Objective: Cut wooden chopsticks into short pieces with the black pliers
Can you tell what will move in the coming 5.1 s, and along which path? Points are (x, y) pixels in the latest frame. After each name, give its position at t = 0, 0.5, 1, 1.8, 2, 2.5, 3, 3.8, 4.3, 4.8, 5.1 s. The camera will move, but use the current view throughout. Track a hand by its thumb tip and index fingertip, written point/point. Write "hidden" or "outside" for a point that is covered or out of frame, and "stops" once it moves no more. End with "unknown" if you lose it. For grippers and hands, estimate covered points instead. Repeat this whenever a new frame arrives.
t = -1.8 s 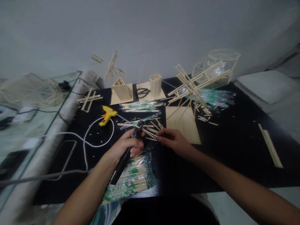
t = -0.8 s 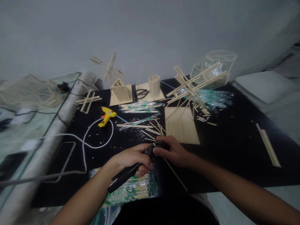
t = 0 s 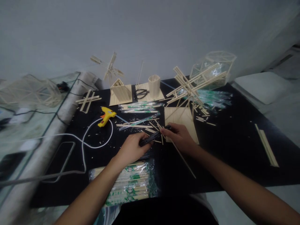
black pliers: (152, 137) (150, 136) (148, 130) (150, 129) (150, 129) (151, 129) (151, 130) (151, 130) (149, 130) stops
wooden chopstick: (177, 151) (177, 151) (174, 145) (173, 140) (173, 140) (175, 143) (175, 144) (175, 143) (172, 142) (173, 147) (172, 150)
left hand: (152, 143)/(147, 146) (153, 137)/(144, 146) (148, 131)/(142, 141) (148, 132)/(145, 136) (148, 132)/(144, 139) (148, 132)/(145, 138) (149, 134)/(143, 142) (147, 134)/(150, 130) (147, 135)/(144, 129) stops
right hand: (160, 130)/(170, 137) (160, 128)/(165, 136) (161, 127)/(165, 136) (161, 129)/(162, 136) (161, 129)/(162, 136) (162, 130)/(164, 137) (162, 131)/(164, 139) (163, 131)/(165, 139) (162, 131)/(159, 136) (162, 131)/(161, 138) (161, 132)/(161, 139)

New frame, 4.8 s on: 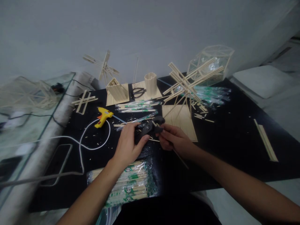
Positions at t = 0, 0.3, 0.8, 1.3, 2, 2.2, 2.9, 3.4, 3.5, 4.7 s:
wooden chopstick: (171, 146) (171, 148) (171, 149) (172, 151) (166, 158) (163, 162) (166, 162) (168, 167) (167, 167) (167, 163)
left hand: (146, 135)/(141, 125) (146, 135)/(142, 127) (146, 135)/(141, 132) (146, 135)/(141, 123) (137, 139)/(142, 121) (139, 140)/(142, 122) (138, 140)/(142, 126) (137, 141)/(141, 124) (137, 141)/(141, 126) (139, 141)/(141, 128)
right hand: (160, 129)/(160, 136) (159, 131)/(160, 137) (159, 131)/(161, 138) (160, 132)/(161, 138) (157, 136)/(156, 142) stops

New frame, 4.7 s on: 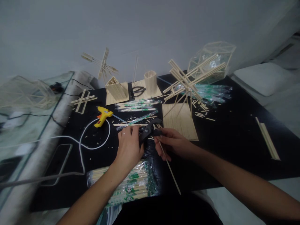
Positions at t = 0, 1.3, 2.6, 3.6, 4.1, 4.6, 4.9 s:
wooden chopstick: (168, 162) (179, 164) (173, 153) (168, 142) stops
left hand: (139, 140)/(141, 127) (137, 140)/(140, 126) (140, 139)/(144, 126) (138, 141)/(145, 127) (139, 140)/(145, 128) (140, 139)/(142, 133) (141, 140)/(144, 134)

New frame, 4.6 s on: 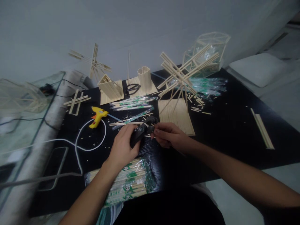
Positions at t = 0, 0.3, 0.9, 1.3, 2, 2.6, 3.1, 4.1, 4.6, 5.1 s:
wooden chopstick: (165, 139) (165, 139) (166, 139) (167, 139) (171, 143) (169, 145) (167, 150) (178, 144) (229, 107) hidden
left hand: (137, 137)/(140, 132) (138, 138)/(141, 132) (138, 139)/(141, 135) (139, 140)/(142, 137) (139, 142)/(140, 141) (138, 137)/(138, 131) (140, 133)/(134, 124) (140, 133)/(138, 124) (143, 134)/(141, 126) (140, 132)/(137, 125)
right hand: (154, 130)/(153, 138) (154, 130)/(153, 138) (154, 130)/(154, 139) (155, 131)/(156, 139) (157, 134)/(164, 141) (155, 131)/(156, 139) (153, 131)/(153, 138) (158, 124)/(160, 136) (220, 100)/(212, 102) (202, 80)/(201, 78)

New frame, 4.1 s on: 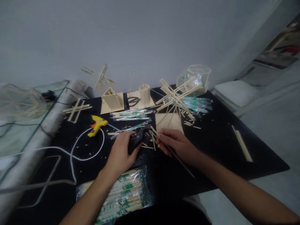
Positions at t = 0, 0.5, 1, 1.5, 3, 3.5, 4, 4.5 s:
black pliers: (138, 137) (140, 140) (138, 137) (120, 131) (112, 128) stops
wooden chopstick: (173, 154) (215, 124) hidden hidden hidden hidden hidden hidden
left hand: (139, 144)/(137, 135) (141, 145)/(140, 137) (139, 142)/(137, 136) (125, 134)/(124, 134) (117, 132)/(118, 133) stops
right hand: (157, 136)/(159, 147) (207, 118)/(201, 119) (193, 100)/(192, 99) (155, 141)/(155, 141) (134, 131)/(133, 134) (134, 140)/(135, 139) (133, 133)/(132, 134) (133, 137)/(133, 139)

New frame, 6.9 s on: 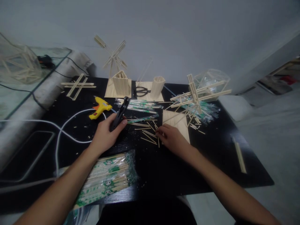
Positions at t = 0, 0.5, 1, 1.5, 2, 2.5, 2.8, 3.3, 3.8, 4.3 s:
short wooden chopstick piece: hidden hidden hidden (155, 125) (189, 145) (209, 105) hidden hidden hidden hidden
right hand: (157, 134)/(156, 134) (154, 134)/(153, 135) (158, 134)/(153, 135) (159, 134)/(155, 136) (193, 144)/(197, 149) (208, 106)/(206, 103) (193, 136)/(200, 141) (142, 122)/(143, 121) (143, 118)/(142, 120) (143, 119)/(143, 121)

